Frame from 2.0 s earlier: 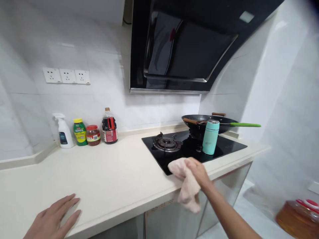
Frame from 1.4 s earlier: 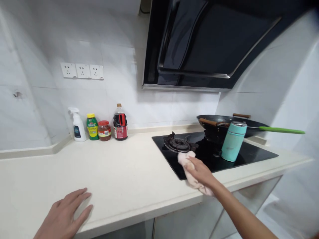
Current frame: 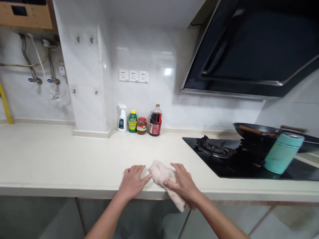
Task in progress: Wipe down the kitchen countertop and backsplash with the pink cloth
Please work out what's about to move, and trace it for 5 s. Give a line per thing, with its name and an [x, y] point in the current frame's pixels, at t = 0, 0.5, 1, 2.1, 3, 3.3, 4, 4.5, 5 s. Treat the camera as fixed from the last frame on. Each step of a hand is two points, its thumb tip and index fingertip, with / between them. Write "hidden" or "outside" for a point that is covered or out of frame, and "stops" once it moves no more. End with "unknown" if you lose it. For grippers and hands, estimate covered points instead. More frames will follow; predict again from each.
pink cloth with purple stripe: [165, 181] [163, 212] [163, 238] outside outside outside outside [165, 182] [158, 161]
left hand: [149, 176]/[146, 168] [156, 220]/[157, 185] [159, 215]/[158, 206] outside/[153, 236] outside [151, 227]/[160, 229] [124, 211]/[134, 211] [131, 140]/[131, 142] [132, 131]/[135, 130]
right hand: [167, 182]/[169, 168] [173, 223]/[164, 214] [181, 235]/[177, 197] [186, 221]/[177, 221] [174, 225]/[173, 232] [194, 232]/[193, 236] [217, 211]/[206, 207] [203, 141]/[202, 146] [183, 134]/[181, 137]

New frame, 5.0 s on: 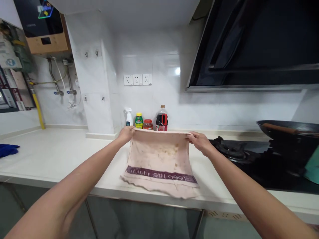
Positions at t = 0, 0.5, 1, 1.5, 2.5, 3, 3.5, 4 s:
pink cloth with purple stripe: [160, 163] [160, 173] [162, 174] [193, 176] [185, 148] [206, 180] [271, 170] hidden
left hand: [133, 133]/[137, 132] [121, 165]/[123, 164] [118, 169]/[119, 166] [118, 170]/[119, 167] [117, 172]/[118, 168] [117, 170]/[117, 166] stops
right hand: [185, 134]/[184, 138] [198, 168]/[201, 176] [185, 162]/[186, 163] [207, 152]/[207, 151] [183, 148]/[184, 145] [211, 187]/[209, 178] [274, 170]/[278, 169] unknown

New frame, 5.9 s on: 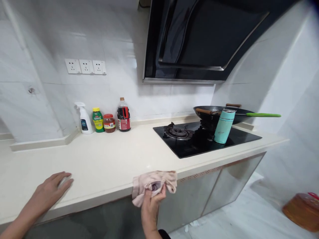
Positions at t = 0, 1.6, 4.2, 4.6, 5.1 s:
pink cloth with purple stripe: [154, 185] [183, 187] [175, 166] [163, 169] [131, 175]
left hand: [70, 178]/[70, 176] [69, 178]/[68, 177] [69, 183]/[71, 179] [68, 185]/[71, 179] [67, 186]/[71, 180]
right hand: [148, 191]/[159, 183] [184, 181]/[190, 178] [173, 163]/[174, 159] [157, 164]/[158, 156] unknown

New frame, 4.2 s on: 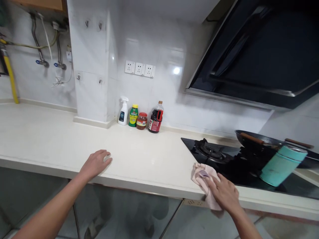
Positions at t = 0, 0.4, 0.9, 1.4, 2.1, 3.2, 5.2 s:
pink cloth with purple stripe: [205, 183] [189, 180] [157, 173] [122, 164] [187, 168] [213, 190] [133, 140]
left hand: [110, 158]/[110, 155] [110, 159]/[110, 156] [109, 160]/[111, 157] [110, 158]/[110, 149] [112, 158]/[111, 156] [112, 156]/[111, 156] [111, 159]/[111, 152]
right hand: [204, 179]/[204, 175] [184, 173]/[185, 166] unknown

